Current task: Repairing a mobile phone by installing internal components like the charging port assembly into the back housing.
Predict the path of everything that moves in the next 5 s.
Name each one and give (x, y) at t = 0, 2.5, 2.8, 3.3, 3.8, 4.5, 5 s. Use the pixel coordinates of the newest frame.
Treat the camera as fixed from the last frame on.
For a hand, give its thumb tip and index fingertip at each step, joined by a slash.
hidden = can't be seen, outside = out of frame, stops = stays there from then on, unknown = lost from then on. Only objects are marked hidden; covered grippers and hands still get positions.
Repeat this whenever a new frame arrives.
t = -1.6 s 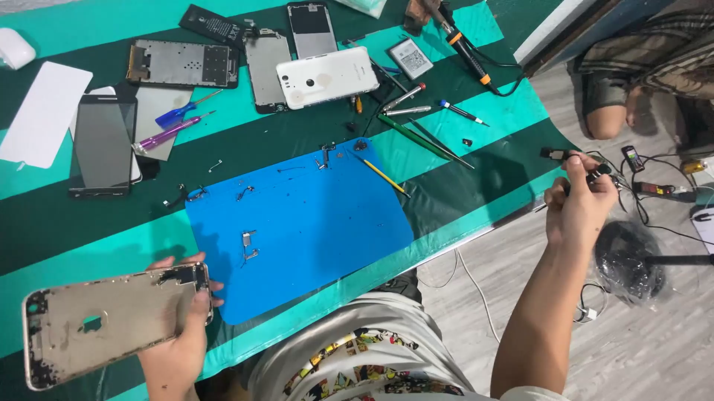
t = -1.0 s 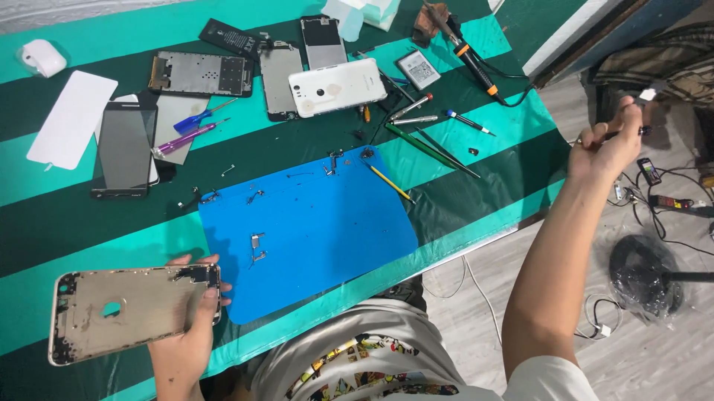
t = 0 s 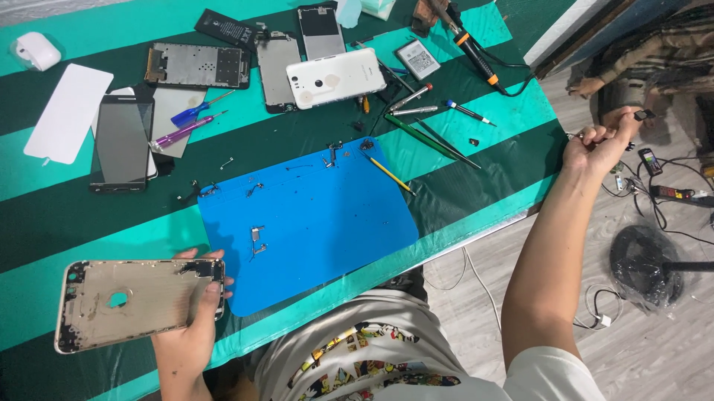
gold iPhone back housing: (138, 303) (238, 228) (264, 226) (309, 207) (302, 203) (276, 212) (276, 213)
black precision screwdriver: (611, 127) hidden (374, 257) (373, 226) (374, 240) (369, 244) (367, 247)
left hand: (212, 280)/(194, 250) (287, 273)/(275, 256) (306, 274)/(303, 268) (312, 264)/(301, 226) (321, 256)/(307, 235) (316, 262)/(231, 236) (303, 257)/(296, 250)

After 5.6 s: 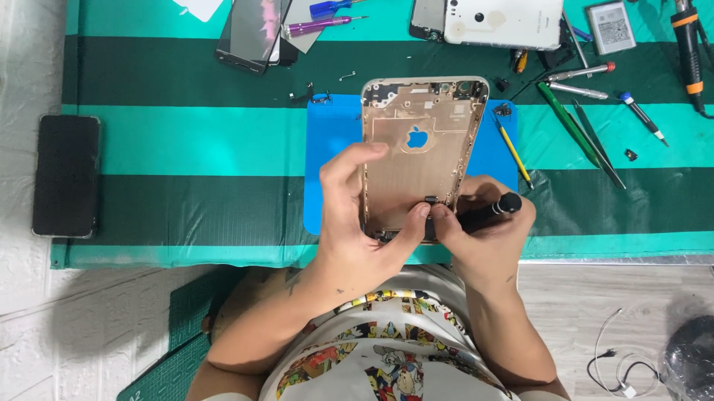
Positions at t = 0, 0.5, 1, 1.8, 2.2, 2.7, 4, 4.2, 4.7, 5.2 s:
gold iPhone back housing: (418, 156) (418, 145) (421, 146) (412, 148) (325, 131) (366, 169) (280, 149) (290, 133) (365, 30) (372, 33)
black precision screwdriver: (489, 213) (484, 192) (480, 191) (475, 210) (595, 182) (519, 256) (461, 199) stops
small black loudspeaker module: hidden hidden hidden hidden hidden hidden outside (712, 171) (611, 139) (417, 94)
left hand: (424, 210)/(377, 151) (427, 196)/(406, 143) (426, 196)/(407, 150) (413, 197)/(407, 145) (292, 180)/(360, 116) (366, 167)/(396, 198) (295, 179)/(264, 125) (301, 171)/(277, 116) (364, 100)/(350, 20) (375, 100)/(359, 35)
right hand: (437, 204)/(449, 202) (443, 193)/(452, 190) (439, 192)/(456, 196) (436, 208)/(437, 194) (576, 182)/(561, 162) (481, 236)/(487, 180) outside (713, 186)/(708, 156) (599, 133)/(599, 130) (423, 108)/(420, 69)

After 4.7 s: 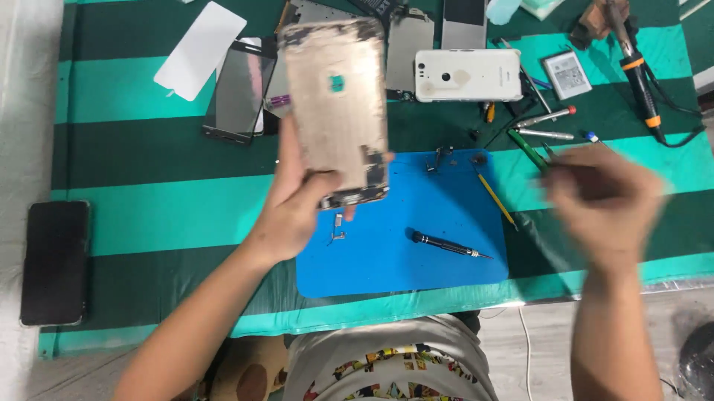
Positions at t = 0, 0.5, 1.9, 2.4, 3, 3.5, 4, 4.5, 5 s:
gold iPhone back housing: (337, 111) (345, 109) (356, 121) (362, 126) (385, 141) (381, 135) (354, 126) (358, 124) (369, 154)
small black loudspeaker module: (580, 178) (392, 159) (391, 173) (386, 178) (419, 170) (450, 163) (405, 180) (396, 183) (409, 160)
left hand: (343, 171)/(322, 104) (353, 169)/(333, 111) (383, 190)/(345, 125) (370, 183)/(344, 114) (379, 193)/(367, 117) (380, 192)/(346, 106) (371, 191)/(390, 160) (391, 196)/(395, 166) (363, 184)/(380, 139)
right hand: (569, 173)/(568, 171) (400, 171)/(392, 138) (392, 181)/(401, 131) (389, 189)/(389, 162) (425, 165)/(428, 154) (460, 148)/(438, 151) (418, 171)/(415, 161) (408, 178)/(408, 165) (420, 158)/(419, 144)

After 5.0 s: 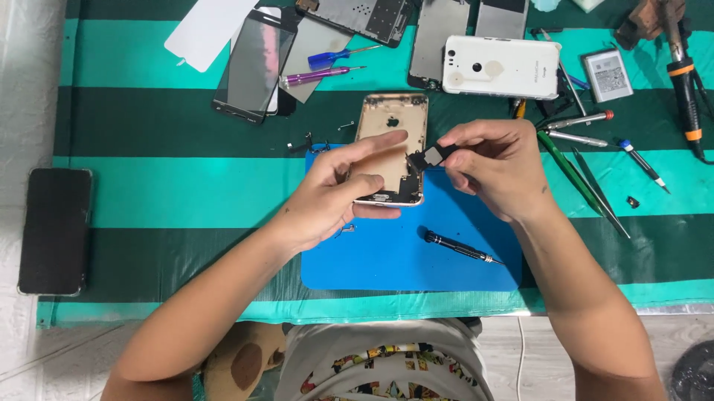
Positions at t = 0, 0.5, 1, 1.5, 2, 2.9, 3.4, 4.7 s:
gold iPhone back housing: (390, 148) (388, 150) (388, 110) (389, 112) (386, 113) (209, 208) (217, 207) (225, 195)
small black loudspeaker module: (431, 157) (425, 162) (413, 172) (406, 173) (400, 177) (233, 242) (234, 237) (243, 227)
left hand: (381, 180)/(404, 133) (383, 181)/(403, 128) (384, 176)/(339, 79) (384, 172)/(351, 88) (399, 181)/(353, 86) (226, 244)/(164, 183) (237, 246)/(231, 206) (249, 245)/(238, 213)
right hand: (443, 157)/(444, 141) (435, 161)/(435, 148) (428, 165)/(428, 155) (411, 169)/(411, 156) (402, 176)/(407, 166) (591, 319)/(584, 313) (593, 235)/(581, 238) (582, 228)/(566, 230)

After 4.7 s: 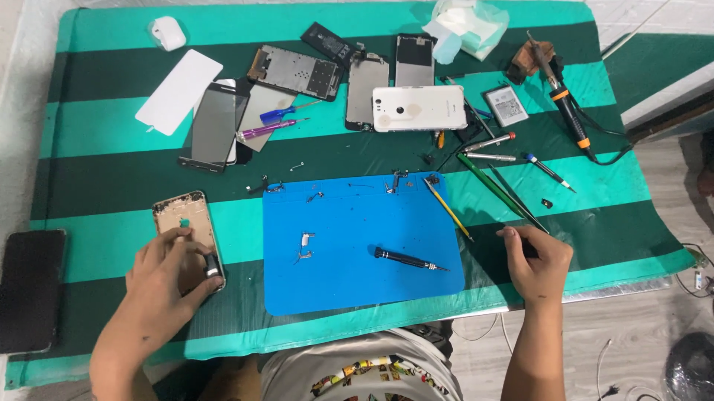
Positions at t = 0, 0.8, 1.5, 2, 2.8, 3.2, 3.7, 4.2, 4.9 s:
small black loudspeaker module: (211, 265) (288, 232) (363, 254) (377, 253) (370, 247) (363, 246) (365, 245) (374, 248) (316, 217)
left hand: (217, 281)/(206, 252) (295, 242)/(274, 235) (356, 256)/(350, 256) (363, 259)/(358, 254) (357, 246)/(355, 244) (352, 246)/(347, 246) (355, 249)/(348, 243) (358, 260)/(353, 241) (319, 228)/(303, 216)
right hand: (510, 229)/(500, 233) (451, 234)/(448, 240) (366, 269)/(377, 260) (377, 260)/(384, 246) (402, 245)/(404, 245) (401, 247)/(409, 250) (390, 251)/(399, 250) (389, 250)/(399, 247) (376, 235)/(370, 228)

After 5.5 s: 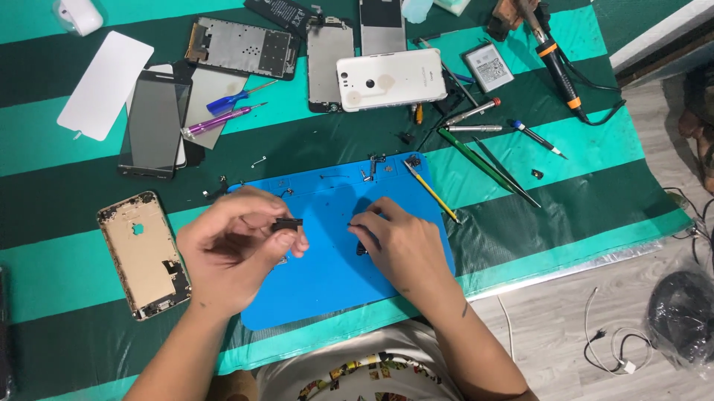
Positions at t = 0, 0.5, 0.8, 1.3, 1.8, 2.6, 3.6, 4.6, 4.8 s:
small black loudspeaker module: (287, 224) (283, 233) (288, 235) (287, 219) (355, 220) (358, 235) (377, 260) stops
long metal tweezers: (508, 174) (508, 174) (508, 174) (553, 169) (477, 166) (463, 196) (470, 217) stops
left hand: (291, 238)/(281, 215) (289, 243)/(279, 230) (293, 244)/(285, 233) (290, 222)/(289, 222) (394, 240)/(383, 181) (369, 238)/(379, 232) (375, 270)/(387, 269) stops
right hand: (351, 230)/(354, 222) (426, 198)/(432, 191) (517, 182)/(516, 171) (556, 170)/(558, 174) (503, 153)/(493, 144) (412, 236)/(425, 217) (432, 259)/(424, 246) (428, 249)/(421, 252) (432, 253)/(423, 251)

